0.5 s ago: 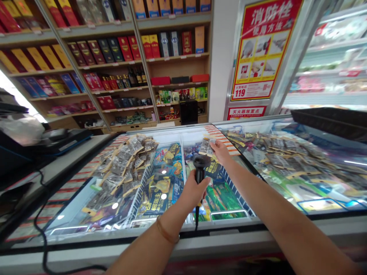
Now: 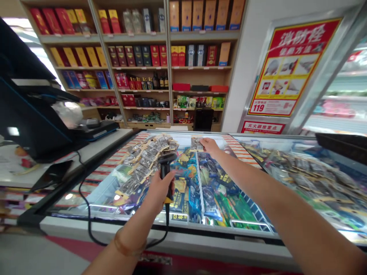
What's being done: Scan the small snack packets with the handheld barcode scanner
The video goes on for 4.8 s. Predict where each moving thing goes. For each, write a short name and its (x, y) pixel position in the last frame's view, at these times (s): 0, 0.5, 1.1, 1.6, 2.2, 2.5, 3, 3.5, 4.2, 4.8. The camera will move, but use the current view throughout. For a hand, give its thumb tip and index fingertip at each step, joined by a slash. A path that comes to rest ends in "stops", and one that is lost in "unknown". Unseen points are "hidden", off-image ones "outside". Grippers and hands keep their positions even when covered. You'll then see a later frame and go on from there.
black handheld barcode scanner: (166, 163) (135, 164) (221, 159) (222, 167) (228, 167) (229, 169) (229, 169) (196, 158) (137, 171) (202, 164)
small clear snack packet: hidden hidden hidden (295, 170) (231, 154) (232, 155) (231, 155) (224, 153) (159, 139) hidden
left hand: (178, 169)/(171, 173) (149, 167)/(143, 171) (233, 165)/(223, 168) (235, 175)/(225, 175) (236, 181)/(228, 178) (235, 183)/(229, 179) (235, 184)/(229, 179) (208, 165)/(199, 168) (149, 175)/(145, 182) (215, 171)/(206, 173)

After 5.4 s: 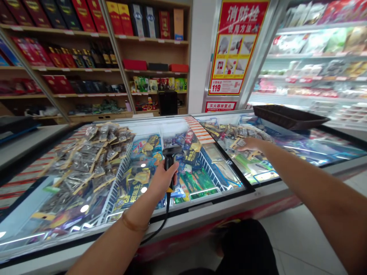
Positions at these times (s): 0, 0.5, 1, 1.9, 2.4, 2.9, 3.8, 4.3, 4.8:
black handheld barcode scanner: (170, 156) (175, 156) (182, 158) (150, 156) (46, 191) (77, 177) (174, 152) stops
small clear snack packet: hidden (188, 135) (187, 139) (182, 138) (149, 136) (112, 135) hidden hidden hidden
small clear snack packet: hidden hidden hidden hidden hidden hidden hidden (218, 138) (189, 138)
left hand: (180, 162)/(173, 165) (184, 166)/(177, 167) (188, 171)/(183, 168) (161, 164)/(155, 167) (66, 194)/(64, 201) (93, 181)/(91, 187) (184, 159)/(176, 161) (181, 159)/(174, 162) (181, 159)/(174, 162)

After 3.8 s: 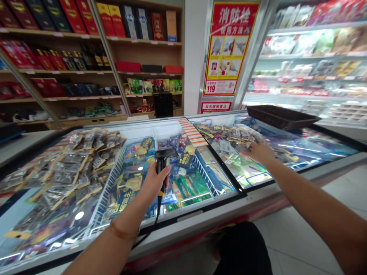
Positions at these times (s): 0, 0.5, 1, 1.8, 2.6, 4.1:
black handheld barcode scanner: (163, 159) (160, 159) (160, 159) (167, 160) (172, 161) outside
small clear snack packet: hidden (211, 140) (181, 142) (182, 143) (180, 140) (102, 145)
left hand: (173, 166)/(166, 168) (170, 166)/(164, 169) (170, 166)/(164, 168) (176, 170)/(169, 171) (180, 173)/(174, 169) (21, 213)/(21, 224)
right hand: (241, 151)/(248, 149) (213, 145)/(217, 145) (178, 144)/(187, 143) (181, 138)/(182, 138) (179, 140)/(179, 139) (110, 144)/(113, 140)

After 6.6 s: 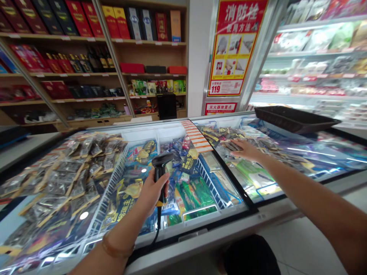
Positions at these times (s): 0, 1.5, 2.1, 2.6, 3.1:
black handheld barcode scanner: (161, 164) (157, 168) (168, 169) (172, 170) (162, 167)
small clear snack packet: (231, 146) (174, 150) (181, 149) (181, 148) (178, 150)
left hand: (172, 173)/(165, 176) (169, 175)/(162, 178) (177, 183)/(171, 181) (180, 185)/(175, 181) (173, 179)/(166, 179)

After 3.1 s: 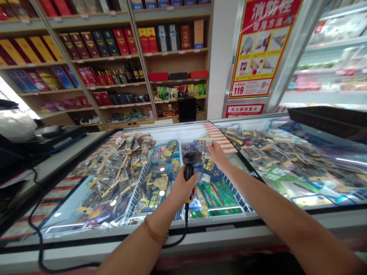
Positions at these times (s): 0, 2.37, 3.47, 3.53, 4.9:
black handheld barcode scanner: (190, 162) (183, 160) (193, 163) (192, 162) (177, 158)
small clear snack packet: hidden (232, 135) hidden hidden (202, 147)
left hand: (200, 173)/(193, 173) (194, 168)/(187, 169) (199, 175)/(193, 174) (199, 175)/(193, 174) (188, 166)/(181, 167)
right hand: (206, 145)/(207, 146) (232, 135)/(235, 136) unknown

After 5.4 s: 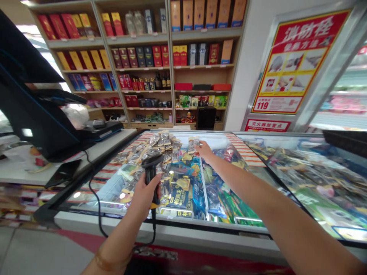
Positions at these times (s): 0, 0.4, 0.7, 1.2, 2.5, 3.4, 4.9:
black handheld barcode scanner: (151, 167) (146, 166) (172, 161) (226, 161) (234, 169) (233, 169) (212, 161)
small clear snack packet: (194, 145) (172, 144) hidden hidden hidden hidden hidden
small clear snack packet: hidden hidden hidden (282, 166) (234, 154) (232, 154) hidden
left hand: (164, 173)/(157, 178) (159, 173)/(154, 178) (185, 169)/(177, 172) (239, 170)/(228, 171) (243, 183)/(233, 180) (243, 183)/(232, 180) (224, 170)/(213, 171)
right hand: (193, 145)/(196, 142) (175, 141)/(176, 144) (199, 144)/(198, 145) (283, 167)/(287, 168) (237, 151)/(234, 153) (237, 152)/(236, 152) (236, 155)/(233, 156)

